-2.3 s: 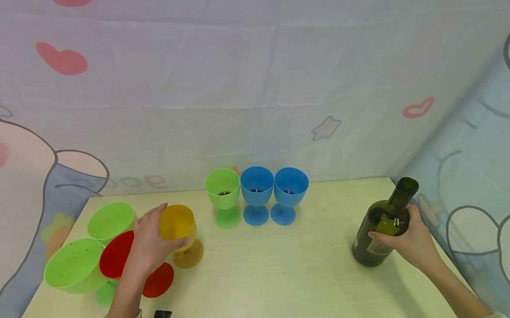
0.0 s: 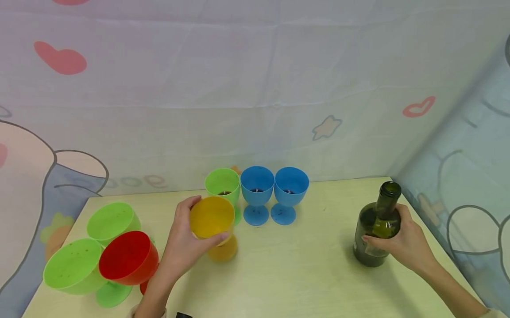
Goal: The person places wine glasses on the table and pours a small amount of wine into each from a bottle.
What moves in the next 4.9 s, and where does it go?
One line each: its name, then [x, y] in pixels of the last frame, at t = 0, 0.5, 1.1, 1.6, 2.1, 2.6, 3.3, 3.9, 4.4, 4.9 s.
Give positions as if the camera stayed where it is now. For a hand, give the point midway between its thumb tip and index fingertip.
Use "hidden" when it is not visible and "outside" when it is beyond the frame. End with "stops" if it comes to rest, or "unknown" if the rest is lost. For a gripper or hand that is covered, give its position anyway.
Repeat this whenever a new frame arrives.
yellow plastic goblet: [214, 226] [228, 228] [242, 229] [252, 232] [262, 235] [267, 237] stops
dark green wine bottle: [378, 228] [373, 229] [361, 231] [349, 233] [348, 238] [350, 239] [355, 231] [361, 223] [365, 215] [368, 209]
left hand: [214, 211] [229, 213] [242, 216] [251, 222] [261, 227] stops
right hand: [368, 218] [361, 218] [349, 223] [341, 228] [331, 233] [326, 234] [325, 227] [329, 221] [331, 209] [332, 205]

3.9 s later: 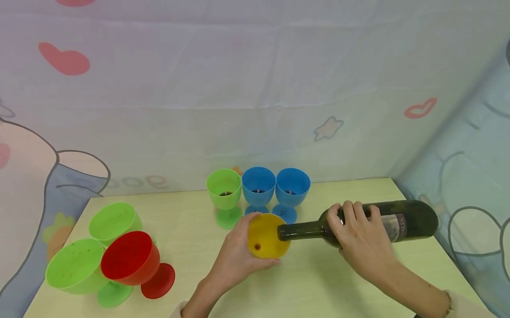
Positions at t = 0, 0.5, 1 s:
dark green wine bottle: [363, 223] [367, 215] [369, 210]
right hand: [330, 221] [333, 210] [334, 205]

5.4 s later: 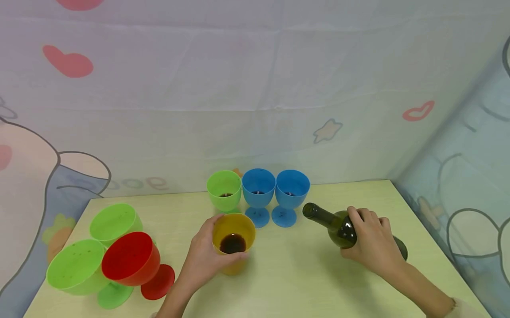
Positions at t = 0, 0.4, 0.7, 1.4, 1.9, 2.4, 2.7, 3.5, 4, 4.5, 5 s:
yellow plastic goblet: [233, 239] [217, 236] [208, 232] [195, 222] [194, 212] [190, 207] [189, 204] stops
dark green wine bottle: [355, 232] [360, 228] [365, 226] [370, 227] stops
left hand: [235, 227] [219, 222] [209, 219] [195, 208] [194, 197] [189, 192] [188, 189] [189, 185] [190, 186] [191, 194] [183, 210]
right hand: [337, 226] [348, 220] [353, 216] [359, 215] stops

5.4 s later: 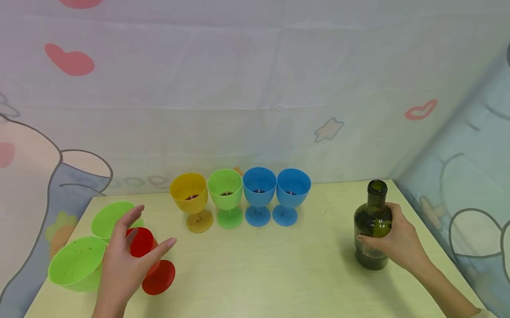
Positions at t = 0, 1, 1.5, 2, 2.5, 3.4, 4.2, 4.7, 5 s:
red plastic goblet: [143, 255] [143, 255] [138, 259] [139, 260] [140, 260] [148, 257] [191, 245] [217, 242] [226, 243]
left hand: [161, 216] [132, 242] [136, 244] [137, 245] [138, 246] [147, 243] [191, 228] [217, 226] [226, 229]

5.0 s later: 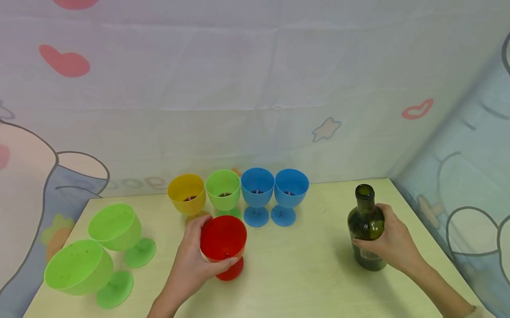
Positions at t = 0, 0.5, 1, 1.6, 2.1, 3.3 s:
red plastic goblet: [224, 245] [240, 247] [254, 246] [266, 250] stops
dark green wine bottle: [367, 229] [357, 232] [347, 243] [352, 244] [357, 237] [366, 225]
left hand: [224, 230] [240, 238] [253, 239] [266, 243] stops
right hand: [355, 219] [345, 225] [332, 238] [327, 239] [328, 233] [332, 218]

